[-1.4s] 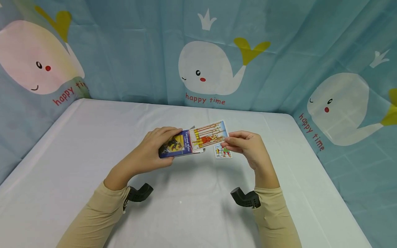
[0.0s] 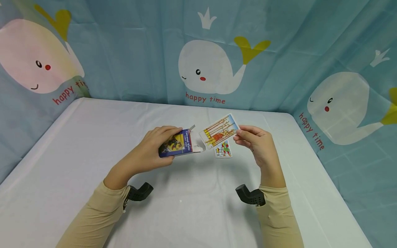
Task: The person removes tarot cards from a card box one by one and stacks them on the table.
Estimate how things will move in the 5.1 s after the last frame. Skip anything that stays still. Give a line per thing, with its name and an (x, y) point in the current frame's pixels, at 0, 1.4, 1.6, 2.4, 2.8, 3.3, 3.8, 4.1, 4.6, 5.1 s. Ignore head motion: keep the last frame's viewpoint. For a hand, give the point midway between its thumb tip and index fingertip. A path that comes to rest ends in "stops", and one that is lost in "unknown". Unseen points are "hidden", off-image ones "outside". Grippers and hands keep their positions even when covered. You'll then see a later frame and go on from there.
tarot card with wooden wands: (220, 132) (226, 138) (227, 138) (228, 141) (227, 142) (225, 143) (224, 144) stops
right hand: (235, 130) (238, 128) (239, 127) (236, 127) (232, 128) (227, 129) (226, 131) (225, 131) (224, 132) (223, 135)

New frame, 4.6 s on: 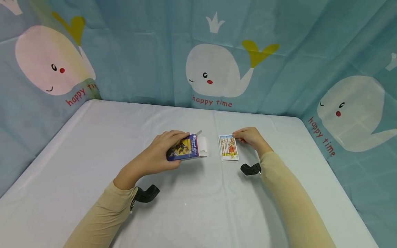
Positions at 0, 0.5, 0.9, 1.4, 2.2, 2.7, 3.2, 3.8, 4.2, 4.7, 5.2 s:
right hand: (230, 135) (229, 138) (229, 138) (229, 138) (229, 138) (230, 135) (221, 137) (211, 141) (206, 144) (202, 145) (199, 149)

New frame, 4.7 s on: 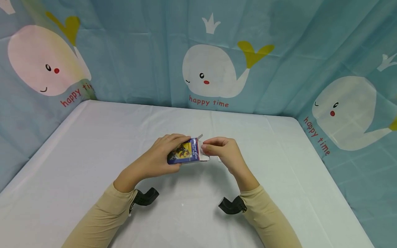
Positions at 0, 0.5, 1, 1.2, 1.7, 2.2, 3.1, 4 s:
purple tarot card box: (184, 151) (185, 152) (185, 152) (185, 153) (184, 151) (181, 150) (177, 146) (177, 145)
yellow Empress tarot card: hidden hidden hidden hidden (204, 150) (204, 148) (204, 139) (215, 134)
left hand: (181, 151) (182, 153) (183, 153) (183, 154) (181, 151) (179, 150) (175, 146) (175, 146)
right hand: (199, 145) (196, 149) (197, 150) (197, 150) (203, 147) (206, 148) (216, 144) (230, 138)

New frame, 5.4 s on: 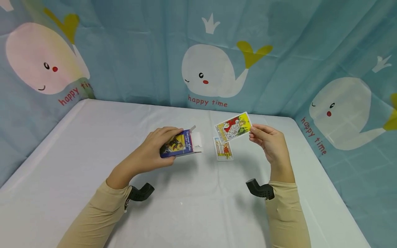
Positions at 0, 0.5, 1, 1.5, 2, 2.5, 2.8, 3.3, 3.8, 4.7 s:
yellow Empress tarot card: (233, 127) (230, 134) (228, 137) (228, 140) (227, 144) (225, 146) stops
right hand: (248, 127) (242, 128) (238, 127) (234, 127) (229, 130) (226, 134) stops

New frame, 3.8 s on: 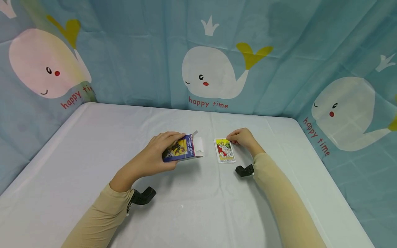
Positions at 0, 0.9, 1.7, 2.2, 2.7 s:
purple tarot card box: (179, 148) (179, 148) (171, 139) (168, 137) (172, 143)
left hand: (176, 149) (177, 150) (166, 140) (162, 138) (167, 142)
right hand: (224, 139) (226, 137) (247, 127) (250, 130) (252, 132)

